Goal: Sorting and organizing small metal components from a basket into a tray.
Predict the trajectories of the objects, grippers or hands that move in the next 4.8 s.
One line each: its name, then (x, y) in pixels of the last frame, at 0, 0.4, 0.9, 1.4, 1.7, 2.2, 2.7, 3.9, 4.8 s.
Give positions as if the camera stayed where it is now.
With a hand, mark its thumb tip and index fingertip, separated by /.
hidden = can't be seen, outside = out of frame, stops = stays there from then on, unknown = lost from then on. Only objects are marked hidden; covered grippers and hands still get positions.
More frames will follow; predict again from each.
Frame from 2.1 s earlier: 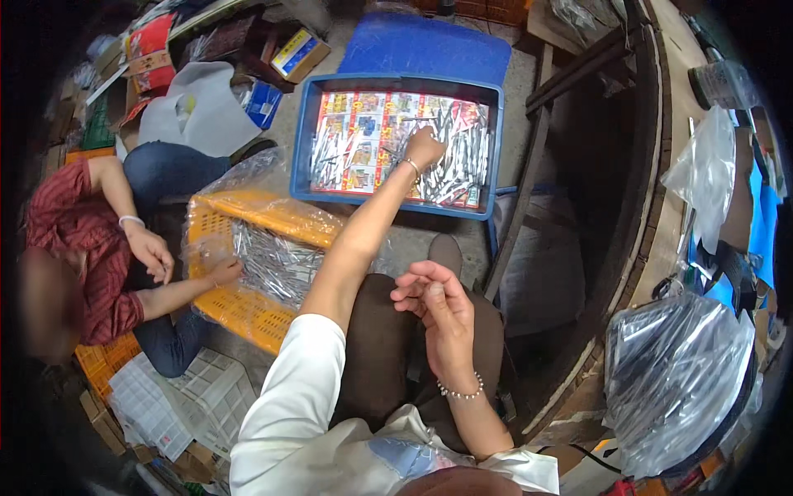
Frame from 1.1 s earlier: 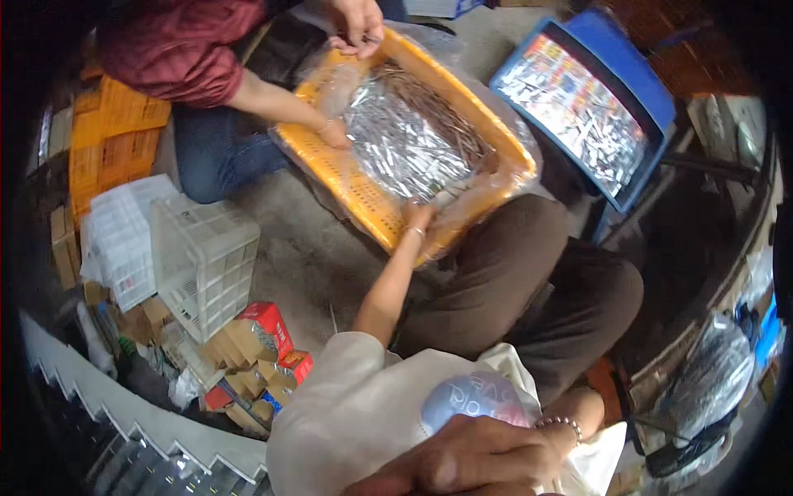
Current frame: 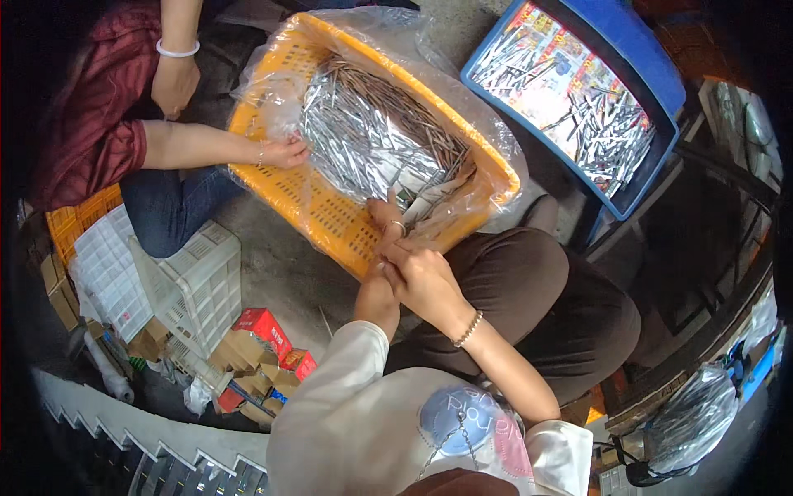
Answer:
left hand: (397, 186)/(373, 202) (387, 192)/(377, 201) (379, 176)/(381, 174) (408, 182)/(408, 184) (417, 164)/(415, 168) (414, 170)/(412, 175) (404, 163)/(402, 166) (488, 407)/(489, 402) (474, 399)/(472, 398)
right hand: (390, 267)/(387, 254) (386, 266)/(385, 253) (383, 264)/(377, 251) (391, 284)/(383, 269) (428, 301)/(423, 278) (438, 292)/(424, 271) (439, 292)/(420, 276) (444, 403)/(429, 378) outside

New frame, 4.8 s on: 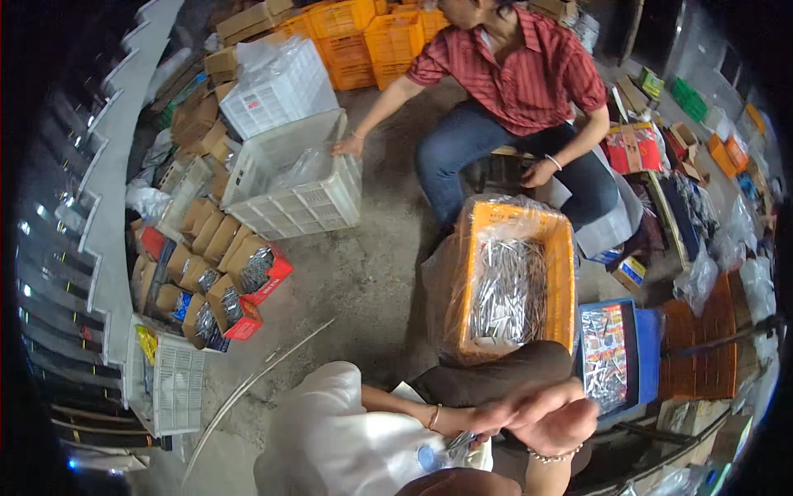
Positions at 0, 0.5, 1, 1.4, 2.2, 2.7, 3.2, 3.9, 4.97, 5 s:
bundle of silver metal rods: (461, 443) (493, 418) (490, 421) (482, 418) (468, 411) (492, 420) (487, 422) (474, 420) hidden hidden
left hand: (499, 436)/(492, 438) (501, 441)/(494, 444) (493, 439)/(487, 442) (484, 417)/(479, 421) (492, 418)/(487, 422) (505, 426)/(501, 431) (514, 425)/(510, 432) (500, 437)/(495, 440) (477, 460)/(485, 453) (477, 461)/(484, 455)
right hand: (602, 403)/(503, 426) (489, 415)/(528, 416) (542, 490)/outside (605, 385)/(597, 380) (606, 395)/(615, 377) (559, 415)/(563, 401) (522, 396)/(522, 391) (507, 404)/(503, 401) (501, 415)/(490, 409) (498, 416)/(487, 410)

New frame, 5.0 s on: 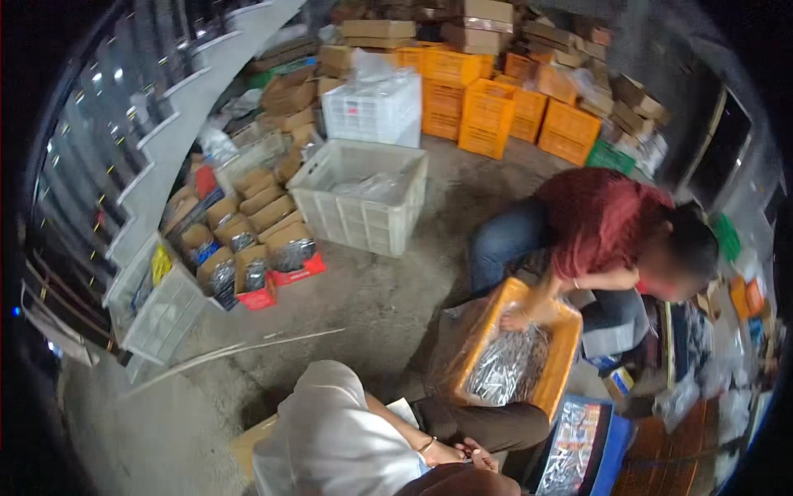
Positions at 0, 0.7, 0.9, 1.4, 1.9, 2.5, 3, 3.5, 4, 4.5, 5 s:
bundle of silver metal rods: hidden (454, 461) (456, 466) (445, 469) (449, 464) (457, 468) (456, 469) (463, 462) (446, 460) (578, 445) (566, 455)
left hand: (445, 483)/(451, 481) (477, 466)/(468, 475) (475, 473)/(465, 480) (454, 482)/(447, 484) (462, 475)/(448, 477) (468, 477)/(460, 482) (466, 482)/(455, 484) (452, 477)/(456, 479) (452, 470)/(448, 473) (584, 454)/(581, 457) (561, 464)/(560, 461)
right hand: (476, 447)/(465, 441) (481, 440)/(475, 433) (485, 448)/(481, 441) (477, 455)/(475, 447) (481, 447)/(478, 439) (484, 454)/(486, 446) (488, 457)/(481, 448) (495, 453)/(486, 442) (492, 449)/(484, 438) (590, 463)/(592, 457) (597, 451)/(599, 443)

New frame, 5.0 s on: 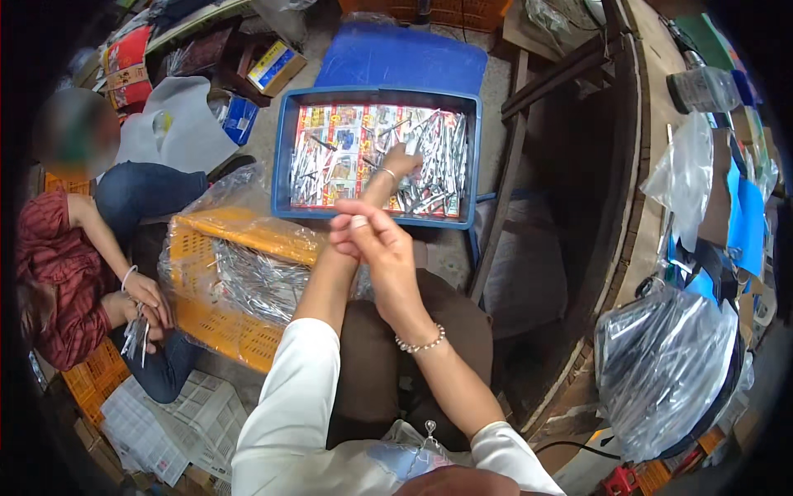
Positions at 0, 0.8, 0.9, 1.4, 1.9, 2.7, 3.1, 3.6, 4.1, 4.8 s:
left hand: (425, 156)/(421, 154) (296, 300)/(296, 295) (308, 301)/(308, 298) (272, 257)/(263, 274) (336, 254)/(332, 240) (348, 257)/(348, 245) (344, 262)/(342, 253) (344, 265)/(342, 258) (338, 267)/(335, 261) (338, 276)/(334, 273)
right hand: (362, 216)/(347, 203) (353, 234)/(343, 217) (345, 241)/(332, 223) (313, 259)/(305, 251) (317, 270)/(311, 265) (297, 286)/(289, 273) (305, 289)/(294, 275) (304, 298)/(291, 283) (308, 301)/(292, 286) (301, 298)/(289, 285)

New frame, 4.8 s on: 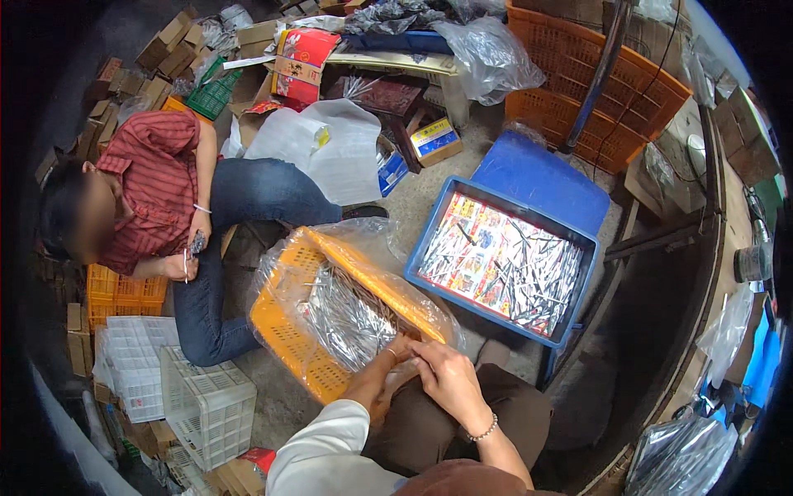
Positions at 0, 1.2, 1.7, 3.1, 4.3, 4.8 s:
bundle of silver metal rods: hidden hidden hidden (398, 495) outside outside
left hand: (414, 350)/(411, 346) (367, 351)/(369, 350) (384, 351)/(374, 350) (413, 491)/(415, 492) outside outside
right hand: (422, 361)/(416, 346) (438, 341)/(436, 331) (440, 382)/(442, 371) (397, 475)/(379, 462) outside/(378, 492) outside

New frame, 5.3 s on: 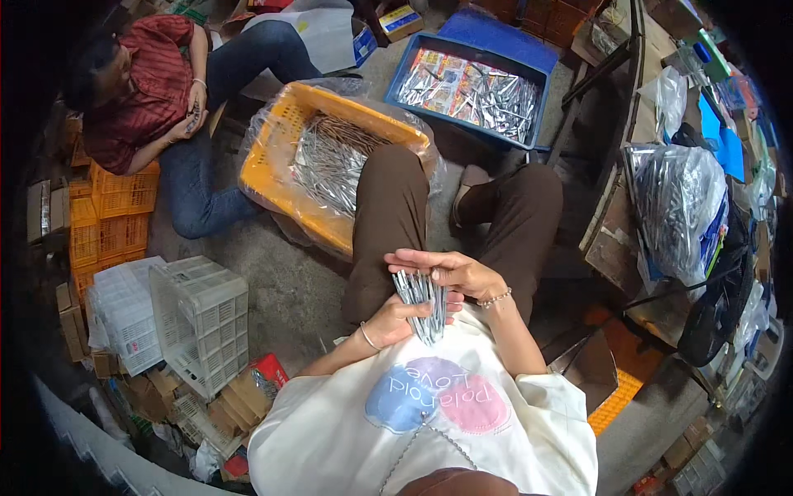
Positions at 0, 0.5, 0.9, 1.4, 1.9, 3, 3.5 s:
bundle of silver metal rods: (421, 303) (425, 301) (426, 300) (429, 271) (441, 117) hidden hidden
left hand: (432, 305)/(449, 288) (436, 303)/(452, 288) (440, 302)/(450, 297) (440, 261)/(451, 259) (448, 101)/(460, 102) (466, 103)/(467, 101) (369, 199)/(367, 197)
right hand: (436, 282)/(401, 256) (435, 274)/(404, 259) (430, 274)/(402, 257) (422, 230)/(400, 223) (475, 124)/(468, 119) (434, 125)/(425, 115) (438, 128)/(429, 122)

